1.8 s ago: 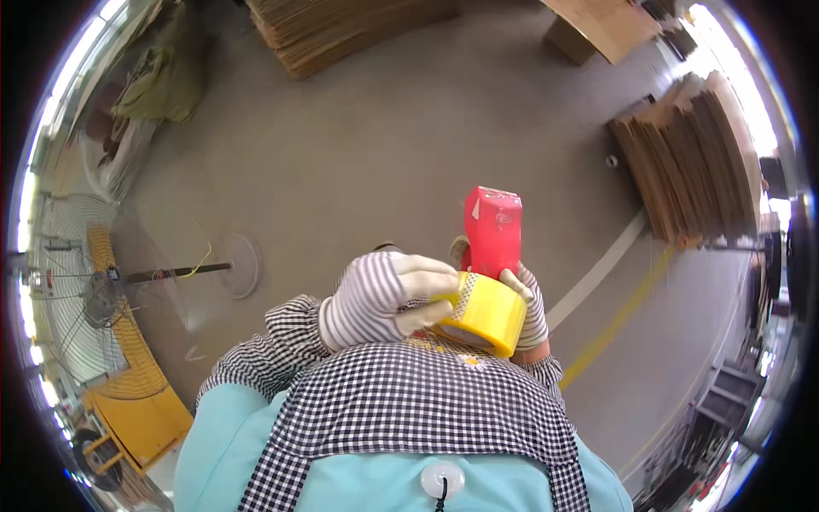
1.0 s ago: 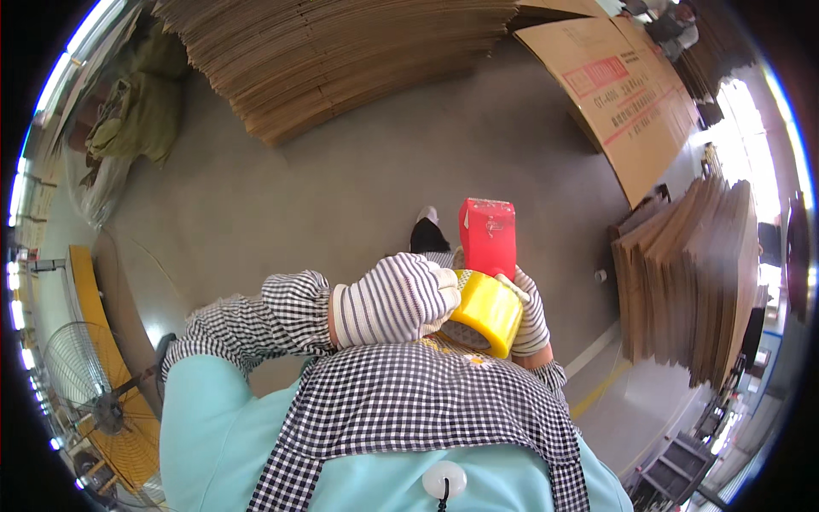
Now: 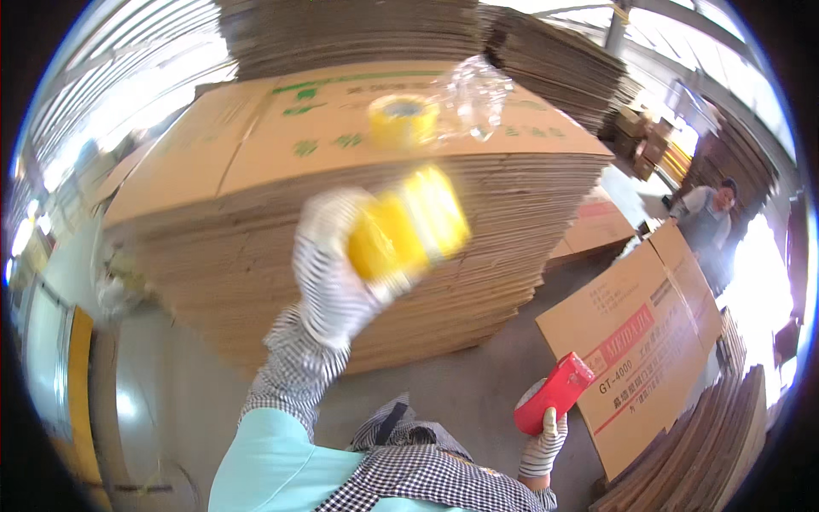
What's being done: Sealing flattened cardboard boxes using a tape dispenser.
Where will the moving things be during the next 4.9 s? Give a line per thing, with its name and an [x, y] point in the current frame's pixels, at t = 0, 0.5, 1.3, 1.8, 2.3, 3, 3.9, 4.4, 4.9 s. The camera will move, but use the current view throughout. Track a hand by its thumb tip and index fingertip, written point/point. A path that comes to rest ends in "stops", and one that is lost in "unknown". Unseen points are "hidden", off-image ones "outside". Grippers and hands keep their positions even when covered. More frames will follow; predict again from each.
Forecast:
red tape dispenser: [553, 394] [526, 365] [600, 398] [614, 378] [624, 386] [648, 420] [651, 430] [651, 454] [636, 500]
yellow tape rolls: [407, 227] [341, 101] hidden hidden hidden hidden hidden hidden hidden
flattened printed cardboard box: [636, 346] [636, 346] [636, 346] [636, 346] [624, 290] [615, 330] [644, 285] [692, 332] [582, 360]
flattened printed cardboard box: hidden hidden [596, 332] [596, 332] [596, 332] hidden hidden [705, 295] [630, 325]
left hand: [420, 267]/[377, 217] [376, 149]/[366, 130] [570, 336]/[567, 340] [577, 352]/[571, 367] [586, 325]/[583, 333] [552, 360]/[555, 368] [612, 309]/[605, 303] [671, 314]/[684, 294] [587, 377]/[595, 373]
right hand: [551, 407]/[556, 388] [528, 370]/[526, 364] [606, 400]/[595, 398] [618, 378]/[609, 380] [630, 388]/[619, 386] [651, 425]/[648, 421] [654, 435]/[651, 430] [658, 459]/[655, 456] [641, 505]/[637, 503]

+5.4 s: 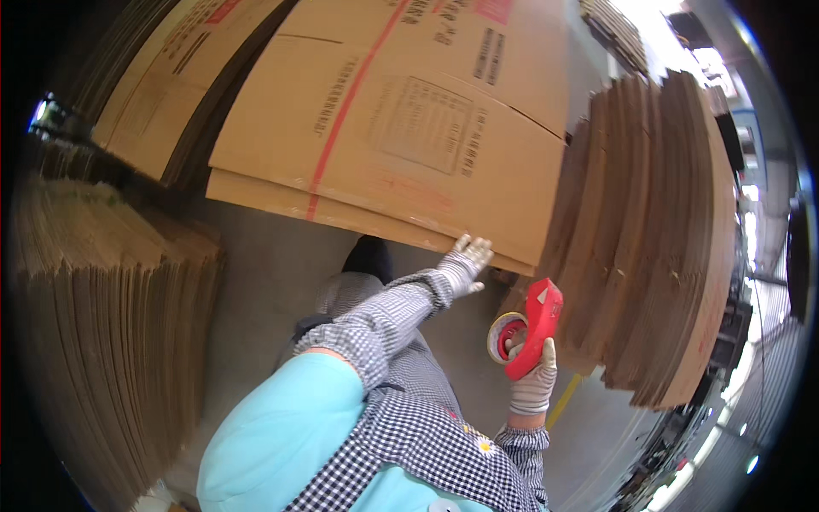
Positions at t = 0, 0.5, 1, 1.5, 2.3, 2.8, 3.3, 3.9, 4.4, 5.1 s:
red tape dispenser: [531, 330] [443, 156] [436, 82] [462, 81] [533, 114] [483, 94] [446, 83] [458, 99] [541, 115] [525, 364]
flattened printed cardboard box: [346, 218] [327, 236] [391, 89] stops
flattened printed cardboard box: [409, 102] [404, 88] [408, 58] [408, 58] [408, 58] [408, 58] [408, 58] [408, 58] [408, 58] [432, 64]
left hand: [481, 284]/[489, 251] [264, 152]/[254, 155] [401, 58]/[427, 70] [359, 45]/[349, 45] [308, 60]/[310, 64] [436, 62]/[469, 69] [404, 57]/[412, 66] [348, 59]/[354, 67] [360, 62]/[366, 70] [391, 76]/[399, 91]
right hand: [557, 339]/[533, 332] [462, 148]/[441, 159] [448, 84]/[448, 90] [459, 76]/[467, 80] [541, 119]/[546, 114] [494, 94]/[494, 100] [456, 79]/[462, 88] [465, 94]/[475, 100] [532, 127]/[533, 125] [523, 354]/[536, 364]

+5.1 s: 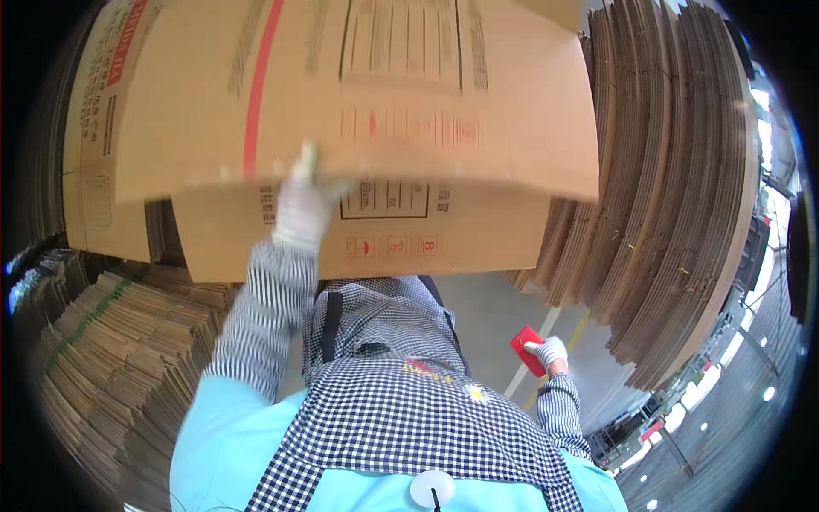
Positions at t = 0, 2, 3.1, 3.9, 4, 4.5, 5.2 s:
red tape dispenser: [530, 349] [409, 376] [422, 391] [447, 403] [454, 414] [452, 408] [466, 432]
flattened printed cardboard box: [371, 230] [152, 250] hidden hidden hidden hidden hidden
flattened printed cardboard box: [358, 83] [87, 171] [207, 463] stops
open cardboard box with strings: hidden [340, 49] [381, 74] [438, 93] stops
flattened printed cardboard box: hidden hidden [721, 225] [721, 225] [721, 225] [721, 225] [709, 374]
left hand: [307, 141]/[329, 134] [123, 261]/[125, 258] [269, 185]/[272, 150] [639, 411]/[654, 409] [643, 396]/[664, 388] [652, 366]/[659, 357] [661, 408]/[656, 396]
right hand: [526, 344]/[541, 345] [400, 372]/[418, 372] [423, 389]/[428, 394] [453, 404]/[446, 406] [461, 414]/[452, 414] [459, 409]/[451, 410] [468, 435]/[460, 433]

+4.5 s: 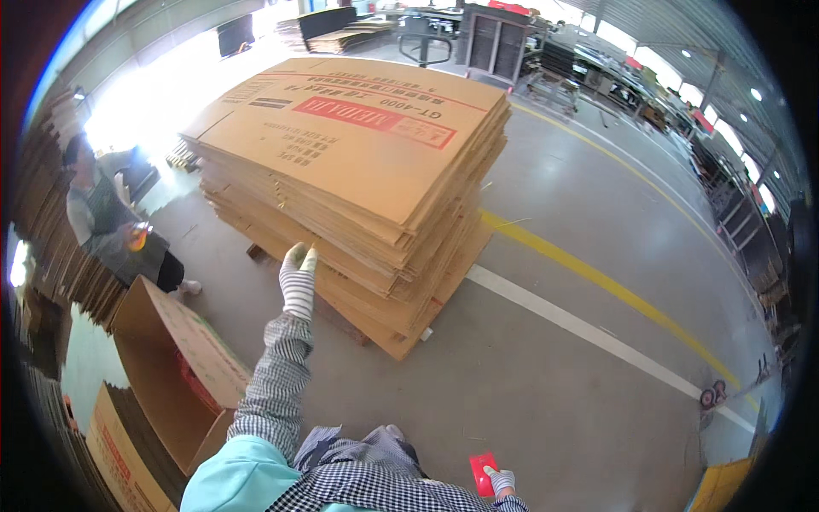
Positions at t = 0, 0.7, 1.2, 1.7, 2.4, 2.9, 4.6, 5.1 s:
red tape dispenser: [485, 474] [532, 468] [590, 447] [511, 422] outside outside [598, 429] [610, 420]
flattened printed cardboard box: [352, 125] [327, 134] [309, 315] [227, 413] [308, 456] stops
flattened printed cardboard box: hidden [490, 156] [497, 495] outside outside outside outside outside
left hand: [323, 252]/[317, 242] [460, 178]/[468, 187] outside outside outside outside outside [471, 502]/[461, 503]
right hand: [487, 468]/[495, 474] [530, 470]/[535, 474] [587, 437]/[590, 438] [501, 432]/[505, 422] outside outside [598, 438]/[604, 416] [609, 424]/[609, 413]

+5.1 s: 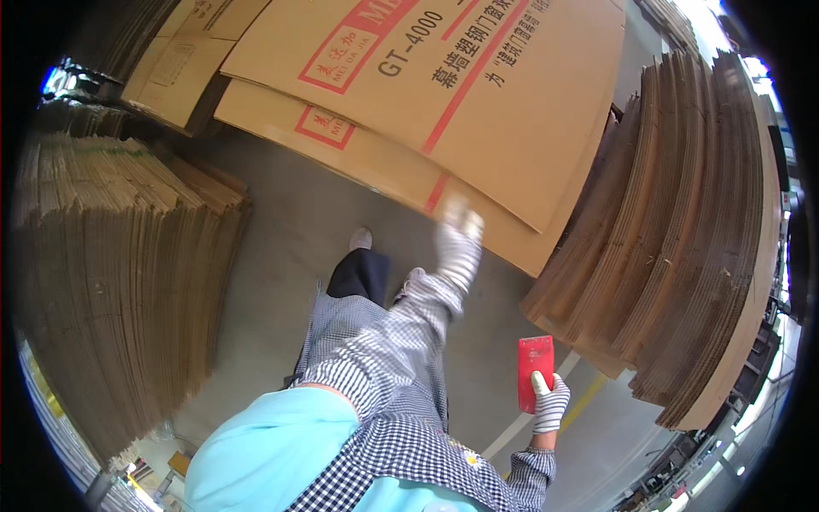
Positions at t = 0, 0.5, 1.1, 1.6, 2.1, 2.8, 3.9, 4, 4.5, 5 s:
red tape dispenser: [535, 372] [500, 344] [335, 279] [320, 225] [426, 290] [482, 264] [496, 317] [479, 325] [456, 347] [479, 427]
flattened printed cardboard box: [454, 70] [447, 84] [257, 96] [257, 96] [257, 96] [257, 96] [346, 62] [356, 48] [406, 41] [402, 51]
left hand: [471, 215]/[463, 206] [361, 128]/[356, 136] [286, 229]/[343, 247] [230, 155]/[215, 151] [231, 157]/[236, 162] [291, 162]/[259, 153] [205, 152]/[222, 148] [218, 158]/[235, 152] [272, 174]/[298, 175] [272, 149]/[289, 148]
right hand: [534, 371]/[540, 371] [506, 347]/[500, 333] [335, 295]/[355, 280] [310, 228]/[340, 225] [415, 288]/[443, 294] [479, 269]/[487, 272] [502, 319]/[500, 311] [493, 331]/[491, 320] [468, 356]/[462, 338] [484, 440]/[489, 420]

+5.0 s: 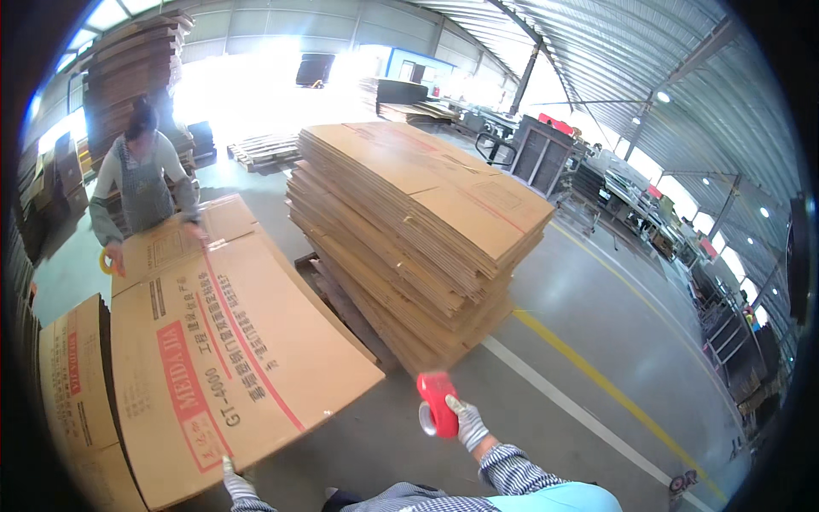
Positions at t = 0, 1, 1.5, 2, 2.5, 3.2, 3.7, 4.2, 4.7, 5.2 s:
red tape dispenser: [438, 403] [477, 415] [471, 416] [474, 419] [537, 453] [524, 431] [545, 413] [540, 414] [405, 463] [277, 465]
flattened printed cardboard box: [224, 352] [294, 470] [272, 468] [269, 467] [271, 443] hidden outside outside stops
flattened printed cardboard box: hidden hidden hidden hidden hidden hidden [232, 414] [266, 436] [269, 426] [269, 426]
left hand: [223, 460]/[229, 456] outside outside outside outside unknown
right hand: [444, 399]/[438, 398] [475, 427]/[479, 413] [468, 426]/[471, 414] [474, 431]/[477, 418] [536, 464]/[538, 448] [523, 433]/[523, 428] [545, 413]/[543, 408] [542, 413]/[537, 408] [408, 451]/[406, 457] [286, 468]/[282, 458]

